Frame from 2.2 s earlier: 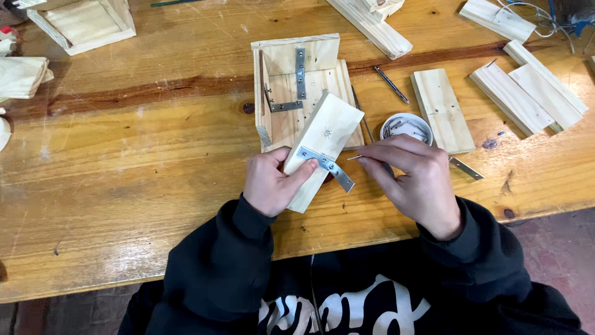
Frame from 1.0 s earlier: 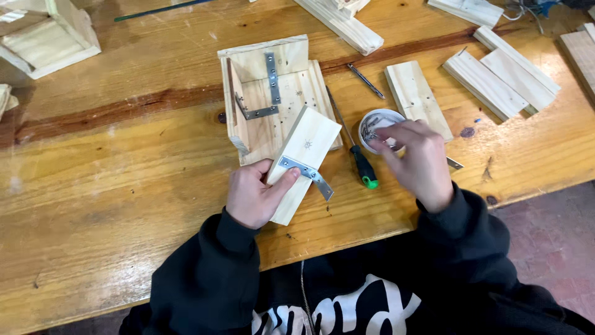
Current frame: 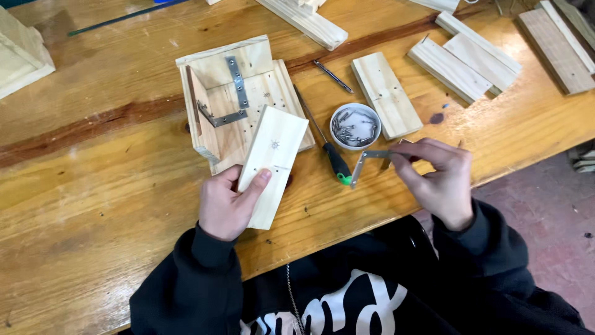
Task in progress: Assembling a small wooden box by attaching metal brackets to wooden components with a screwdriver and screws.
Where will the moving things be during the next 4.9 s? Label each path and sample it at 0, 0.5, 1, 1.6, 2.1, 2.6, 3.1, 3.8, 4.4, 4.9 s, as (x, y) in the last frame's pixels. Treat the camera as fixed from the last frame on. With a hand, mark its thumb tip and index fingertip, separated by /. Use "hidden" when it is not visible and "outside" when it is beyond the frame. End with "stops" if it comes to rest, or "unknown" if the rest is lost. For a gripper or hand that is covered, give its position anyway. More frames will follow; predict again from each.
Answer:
pale wooden plank with drilled holes: (271, 166) (273, 167) (284, 171) (286, 172) (284, 164) (265, 187) (274, 185) (285, 153) (262, 185) (259, 188)
metal L-bracket: (366, 156) (323, 189) hidden hidden (303, 206) stops
left hand: (267, 171)/(258, 190) (255, 171)/(259, 188) (266, 184)/(269, 188) (260, 184)/(265, 187) (262, 182)/(262, 166) (218, 168)/(223, 176) (222, 169)/(226, 176) (248, 168)/(248, 156) (246, 180)/(239, 167) (255, 215)/(239, 173)
right hand: (391, 155)/(389, 151) (347, 189)/(344, 190) (290, 203)/(275, 182) (287, 210)/(287, 209) (297, 177)/(298, 157) (306, 173)/(288, 168) (312, 171)/(289, 167) (309, 164)/(332, 108) (292, 194)/(285, 156) (286, 197)/(282, 164)

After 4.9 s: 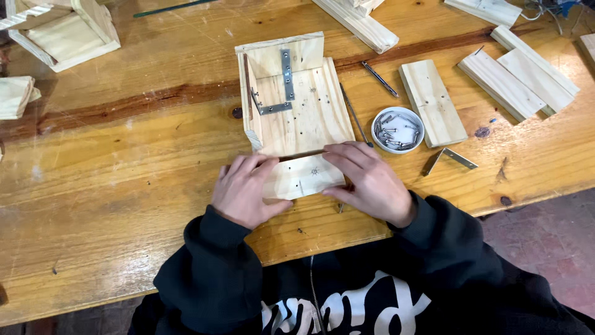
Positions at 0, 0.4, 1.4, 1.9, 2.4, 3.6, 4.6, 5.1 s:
pale wooden plank with drilled holes: (299, 178) (298, 179) (303, 179) (303, 179) (303, 179) (351, 175) (437, 93) (442, 93)
metal L-bracket: (340, 207) (356, 184) (452, 166) (446, 153) (454, 158) (461, 152) stops
left hand: (288, 205)/(278, 163) (296, 203)/(286, 162) (434, 188)/(436, 184) (429, 179)/(430, 167) (437, 195)/(430, 175) (348, 191)/(329, 153) (366, 168)/(359, 149) (374, 164)/(366, 148)
right hand: (321, 190)/(322, 158) (367, 194)/(366, 184) (472, 175)/(468, 173) (459, 167)/(460, 164) (453, 170)/(463, 157) (377, 197)/(382, 149) (426, 128)/(459, 120) (435, 118)/(459, 103)

